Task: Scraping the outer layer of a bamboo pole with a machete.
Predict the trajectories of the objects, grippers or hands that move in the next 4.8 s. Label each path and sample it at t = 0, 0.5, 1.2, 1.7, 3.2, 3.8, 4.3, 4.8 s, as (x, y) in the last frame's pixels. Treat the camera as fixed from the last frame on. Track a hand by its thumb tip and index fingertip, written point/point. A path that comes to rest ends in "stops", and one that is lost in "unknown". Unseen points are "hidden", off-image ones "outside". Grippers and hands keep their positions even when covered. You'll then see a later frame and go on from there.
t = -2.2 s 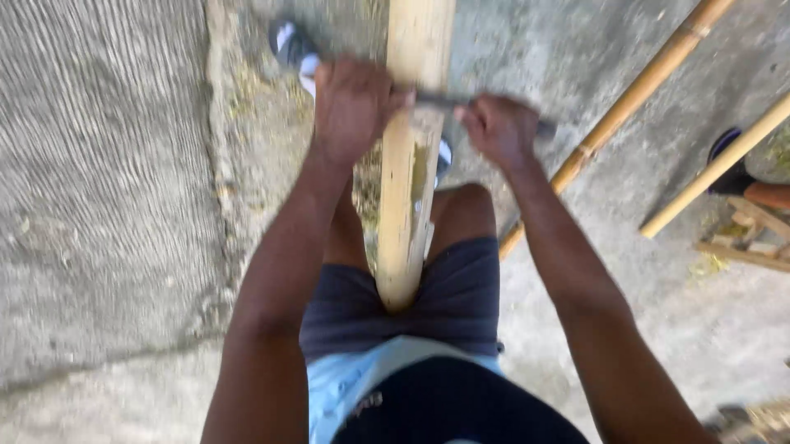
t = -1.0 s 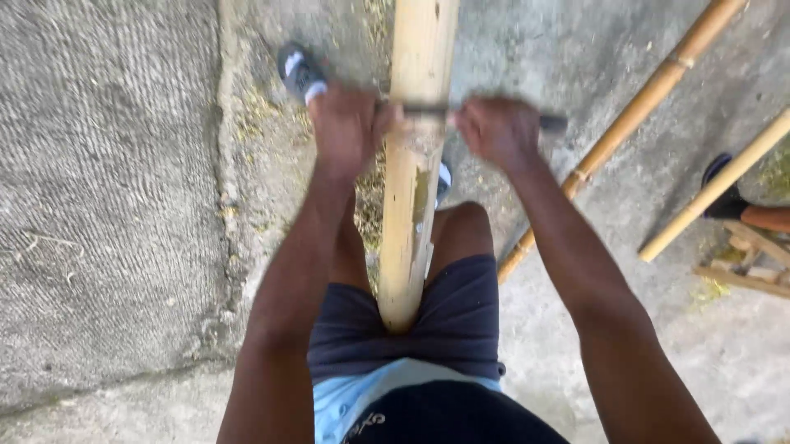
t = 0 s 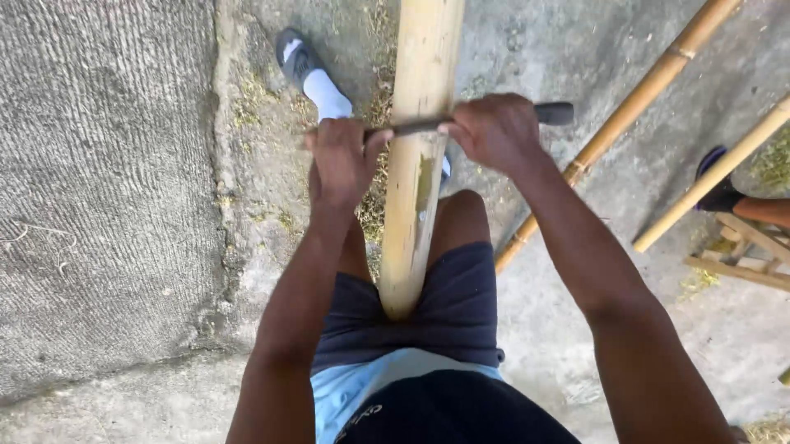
dark steel machete: (432, 125) (438, 86) (444, 132) (440, 127) (437, 129) (434, 153) (430, 158) (418, 184)
left hand: (391, 120)/(365, 119) (408, 85)/(383, 77) (421, 115)/(403, 102) (433, 107)/(410, 96) (411, 120)/(380, 112) (413, 133)/(388, 122) (456, 266)/(443, 251) (445, 250)/(439, 234)
right hand: (442, 114)/(461, 115) (458, 104)/(479, 116) (459, 147)/(469, 154) (457, 131)/(463, 141) (454, 131)/(477, 141) (451, 150)/(472, 154) (455, 199)/(465, 183) (436, 175)/(458, 173)

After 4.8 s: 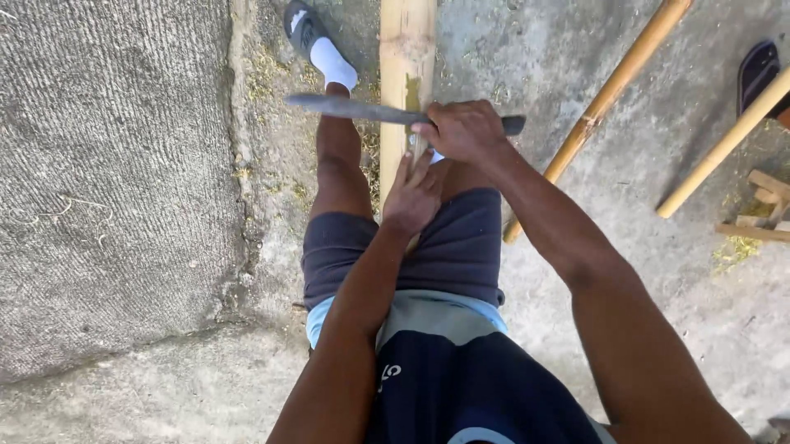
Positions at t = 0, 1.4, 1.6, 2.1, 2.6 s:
dark steel machete: (405, 117) (410, 68) (415, 71) hidden hidden
right hand: (421, 105)/(446, 106) (428, 90)/(449, 90) (435, 95)/(451, 75) unknown

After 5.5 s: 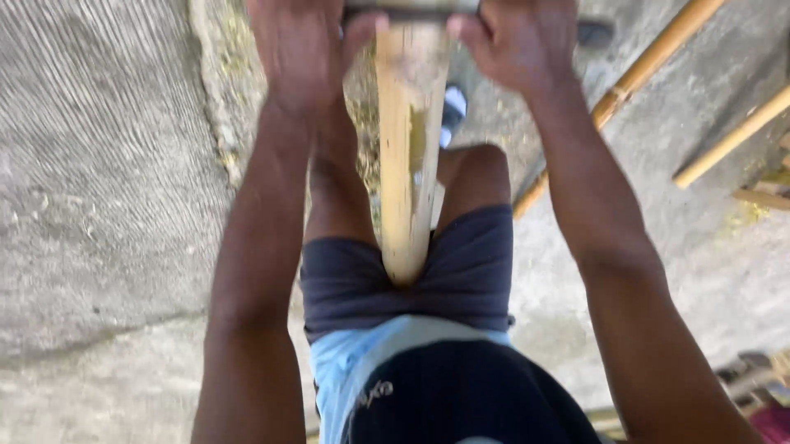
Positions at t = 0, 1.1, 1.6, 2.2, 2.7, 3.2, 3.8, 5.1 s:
dark steel machete: (426, 10) (442, 79) (433, 76) (430, 147) (439, 107) (433, 76) (437, 104) (442, 63)
right hand: (453, 48)/(494, 54) (464, 83)/(492, 95) (452, 86)/(487, 94) (445, 158)/(467, 150) (454, 118)/(464, 112) (439, 92)/(464, 86) (439, 118)/(469, 116) (500, 78)/(504, 66)

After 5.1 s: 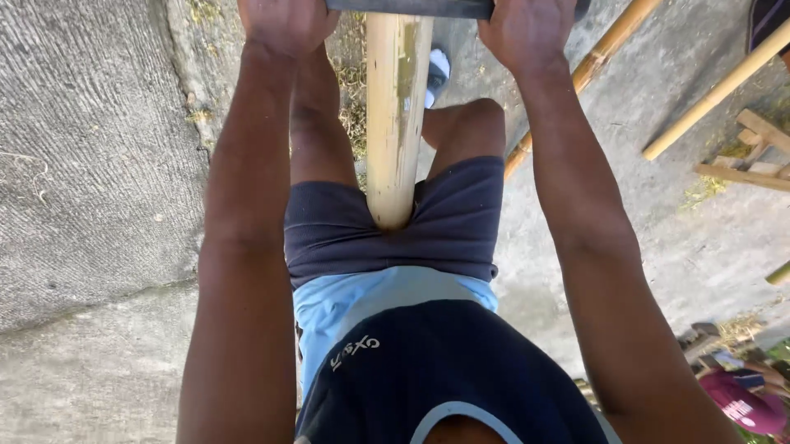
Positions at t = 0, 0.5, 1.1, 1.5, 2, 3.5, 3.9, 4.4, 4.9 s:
dark steel machete: (417, 5) (413, 28) (411, 53) (407, 18) (404, 28) (374, 25) (377, 11) outside outside
left hand: outside (332, 29)/(322, 22) (336, 30)/(312, 45) outside (314, 11)/outside (455, 145)/(438, 124) (452, 142)/(449, 118) (365, 6)/outside unknown
right hand: (479, 24)/(483, 10) (482, 24)/(480, 21) (467, 59)/(473, 57) (472, 16)/(476, 3) (435, 53)/(478, 33) (410, 50)/(441, 50) (412, 46)/(437, 54) (417, 26)/(436, 17) outside

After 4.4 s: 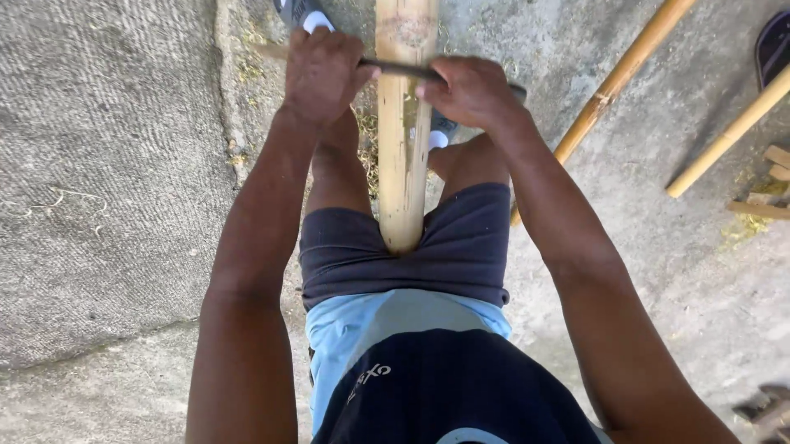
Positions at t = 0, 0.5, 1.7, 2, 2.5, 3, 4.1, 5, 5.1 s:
dark steel machete: (397, 68) (401, 34) (413, 43) (412, 34) (416, 76) (422, 90) (418, 69) (423, 96) (421, 96)
right hand: (423, 89)/(440, 81) (420, 40)/(444, 45) (427, 60)/(458, 70) (427, 61)/(461, 73) (425, 82)/(459, 93) (438, 103)/(465, 81) (435, 84)/(477, 82) (434, 106)/(478, 101) (432, 102)/(477, 95)

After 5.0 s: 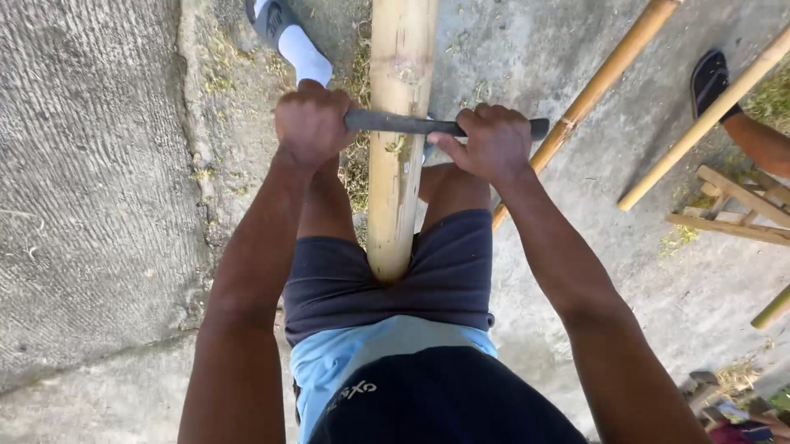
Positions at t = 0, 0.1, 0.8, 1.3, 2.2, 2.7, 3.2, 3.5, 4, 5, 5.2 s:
dark steel machete: (417, 125) (416, 124) (418, 111) (415, 84) (421, 125) (417, 95) (418, 122) (414, 128) (415, 120) (408, 101) (409, 90)
left hand: (352, 108)/(338, 105) (350, 102)/(335, 103) (345, 87)/(335, 94) (346, 94)/(338, 98) (342, 101)/(337, 112) (345, 93)/(337, 102) (340, 101)/(334, 101) (351, 98)/(336, 107) (354, 92)/(331, 105) (343, 81)/(332, 84) (341, 82)/(334, 85)
right hand: (429, 135)/(471, 130) (428, 132)/(470, 125) (427, 123)/(472, 115) (429, 108)/(470, 92) (431, 131)/(472, 121) (427, 110)/(472, 105) (431, 126)/(470, 118) (431, 135)/(470, 131) (431, 127)/(471, 122) (431, 118)/(469, 116) (428, 116)/(464, 111)

